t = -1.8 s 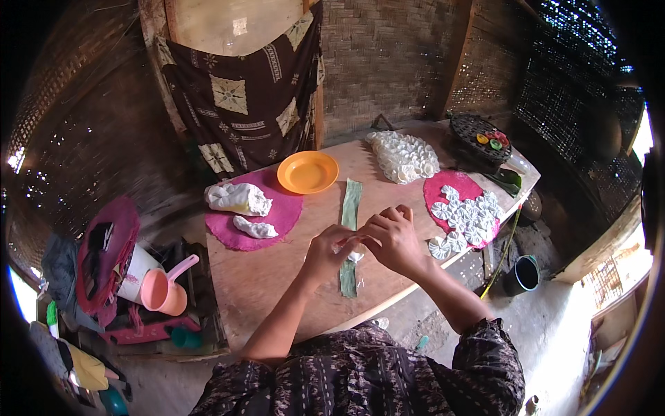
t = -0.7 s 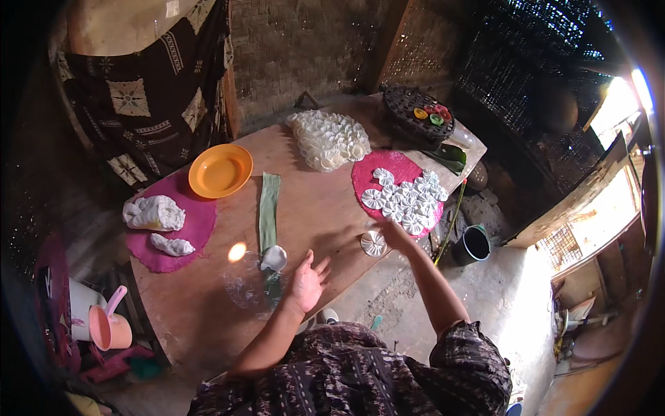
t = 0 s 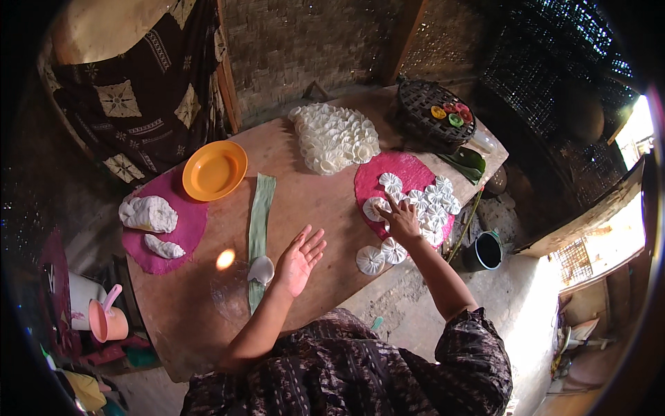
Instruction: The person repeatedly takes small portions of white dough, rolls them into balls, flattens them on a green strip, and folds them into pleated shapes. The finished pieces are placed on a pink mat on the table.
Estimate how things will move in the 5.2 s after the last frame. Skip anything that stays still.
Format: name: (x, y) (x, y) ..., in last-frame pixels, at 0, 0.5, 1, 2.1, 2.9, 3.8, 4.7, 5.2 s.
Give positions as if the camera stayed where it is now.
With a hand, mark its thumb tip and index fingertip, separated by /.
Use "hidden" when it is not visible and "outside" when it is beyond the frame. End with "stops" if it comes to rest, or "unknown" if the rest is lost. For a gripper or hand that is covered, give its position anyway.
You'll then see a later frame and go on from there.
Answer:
clear plastic sheet: (235, 291) (235, 291) (235, 291) (235, 291) (235, 291) (230, 287) (246, 244) (249, 201)
small portion of white dough: (261, 270) (261, 270) (261, 270) (261, 270) (261, 270) (264, 264) (280, 239) (283, 198)
pleated white dough round: (375, 209) (333, 227) (299, 232) (295, 156) (281, 114) hidden hidden hidden
left hand: (302, 237)/(309, 225) (313, 213)/(323, 214) (294, 227)/(288, 220) (277, 223)/(242, 198) (225, 280)/(201, 259) (218, 249)/(222, 248) (288, 329)/(279, 311) (276, 316)/(274, 302)
right hand: (388, 223)/(375, 208) (369, 231)/(347, 219) (330, 239)/(307, 230) (293, 142)/(283, 117) (281, 132)/(283, 109) (260, 277)/(252, 264) (268, 251)/(278, 224) (265, 202)/(273, 177)

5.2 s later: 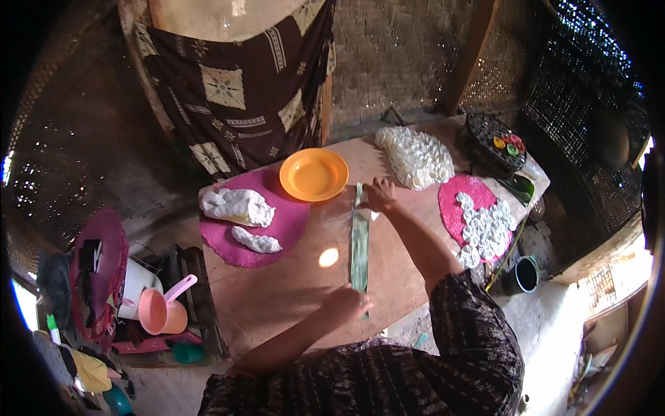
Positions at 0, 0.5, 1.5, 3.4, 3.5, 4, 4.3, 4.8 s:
clear plastic sheet: (345, 206) (384, 244) (371, 272) stops
small portion of white dough: (371, 208) (421, 218) (372, 242) (389, 243) stops
pleated white dough round: (464, 201) (464, 201) (464, 201) (464, 201) (463, 202) (440, 200) (410, 232) (388, 247)
left hand: (367, 313)/(363, 301) (372, 238)/(372, 234) (357, 237)/(367, 238) (399, 242)/(397, 237) (396, 239)/(395, 234) (406, 212)/(403, 207) (392, 221)/(386, 220) (361, 236)/(367, 234)
right hand: (356, 209)/(363, 188) (419, 220)/(419, 219) (387, 231)/(380, 239) (476, 214)/(465, 205) (471, 215)/(460, 207) (453, 213)/(438, 207) (428, 241)/(407, 229) (406, 242)/(386, 232)

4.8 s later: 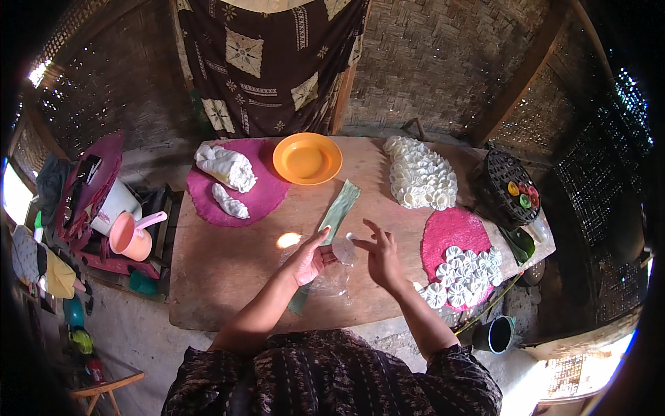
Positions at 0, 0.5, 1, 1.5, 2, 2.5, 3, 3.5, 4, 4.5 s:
clear plastic sheet: (320, 275) (320, 275) (320, 275) (320, 275) (320, 275) (320, 275) (320, 275) (320, 275) (320, 275) (312, 256)
small portion of white dough: (347, 247) (347, 247) (347, 247) (325, 229) (305, 211) (288, 191) hidden hidden hidden (255, 261)
pleated white dough round: (344, 251) (342, 253) (360, 237) (401, 131) (389, 147) (384, 141) stops
left hand: (324, 231)/(332, 231) (335, 253)/(327, 223) (346, 249)/(331, 220) (361, 264)/(364, 253) (292, 211)/(313, 216) (297, 204)/(295, 190) (288, 244)/(306, 219) (254, 247)/(297, 239) (235, 273)/(274, 269) (258, 228)/(286, 229)
right hand: (370, 255)/(352, 236) (357, 236)/(349, 222) (361, 224)/(362, 198) (408, 130)/(409, 107) (391, 141)/(395, 128) (324, 152)/(327, 136) (237, 279)/(232, 215) (210, 331)/(203, 265) unknown

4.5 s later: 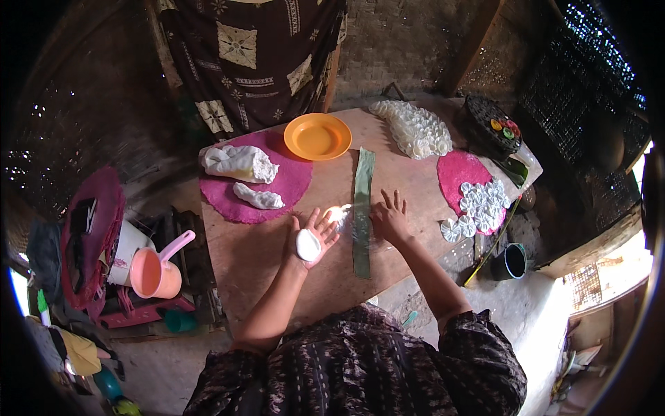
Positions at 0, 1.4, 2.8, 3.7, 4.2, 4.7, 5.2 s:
clear plastic sheet: (355, 224) (344, 236) (372, 197) (328, 244) stops
small portion of white dough: (308, 245) (364, 230) (389, 180) (358, 212) (377, 215) (383, 214) (383, 214)
left hand: (293, 215)/(319, 208) (372, 288)/(367, 270) (352, 192)/(352, 191) (343, 203)/(353, 207) (390, 226)/(386, 215) (410, 245)/(407, 221) (412, 225)/(420, 229)
right hand: (372, 216)/(376, 203) (358, 245)/(368, 215) (386, 180)/(385, 187) (378, 210)/(370, 212) (399, 228)/(393, 209) (418, 247)/(420, 237) (434, 250)/(429, 238)

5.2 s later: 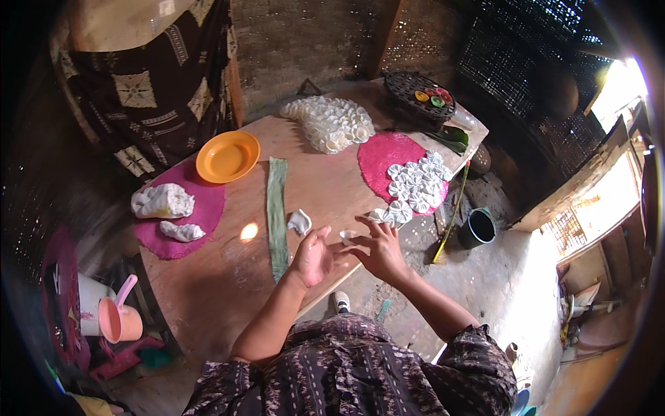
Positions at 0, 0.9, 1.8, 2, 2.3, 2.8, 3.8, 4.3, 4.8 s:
small portion of white dough: (299, 222) (299, 222) (299, 222) (299, 222) (299, 222) (302, 222) (307, 223) (307, 222) (261, 216)
pleated white dough round: (379, 218) (379, 218) (382, 223) (384, 213) (356, 210) (309, 209) (318, 157) (292, 115) (281, 99)
left hand: (325, 229)/(339, 229) (317, 224)/(324, 219) (320, 229)/(326, 223) (334, 223)/(337, 218) (332, 210)/(337, 208) (314, 214)/(295, 201) (316, 226)/(302, 203) (312, 220)/(307, 208) (233, 204)/(246, 194)
right hand: (360, 248)/(352, 236) (406, 223)/(387, 217) (402, 238)/(383, 229) (403, 231)/(386, 221) (380, 229)/(360, 217) (346, 230)/(322, 216) (317, 150)/(308, 126) (300, 116)/(295, 97) (255, 172)/(246, 146)

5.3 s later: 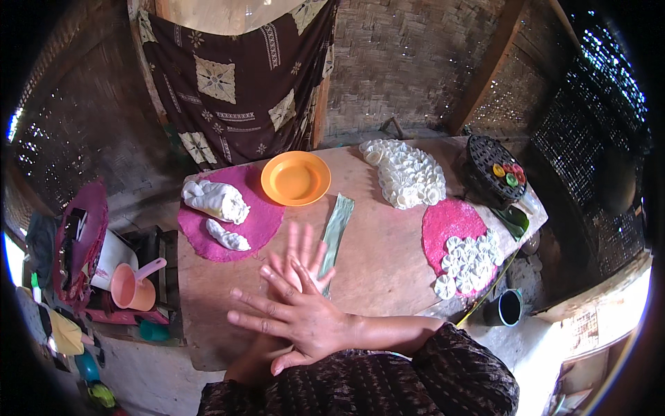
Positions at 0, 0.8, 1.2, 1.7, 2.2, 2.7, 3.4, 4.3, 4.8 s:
clear plastic sheet: (282, 290) (280, 282) (285, 282) (289, 295) (315, 275) (318, 234) (311, 260) (300, 284) (293, 300)
small portion of white dough: (289, 279) (255, 310) (264, 286) (299, 290) (333, 284) (344, 237) (367, 261) (312, 271) (335, 288)
left hand: (263, 260)/(294, 227) (239, 278)/(269, 275) (246, 261)/(272, 252) (299, 278)/(304, 266) (327, 334)/(325, 318) (330, 338)/(326, 320) (307, 270)/(309, 259) (285, 266)/(301, 265) (338, 299)/(337, 285)
right hand: (272, 368)/(233, 310) (281, 274)/(291, 260) (287, 273)/(285, 261) (295, 293)/(306, 281) (323, 296)/(340, 269) (333, 243)/(351, 226) (360, 256)/(364, 262) (335, 276)/(332, 265) (344, 299)/(345, 289)

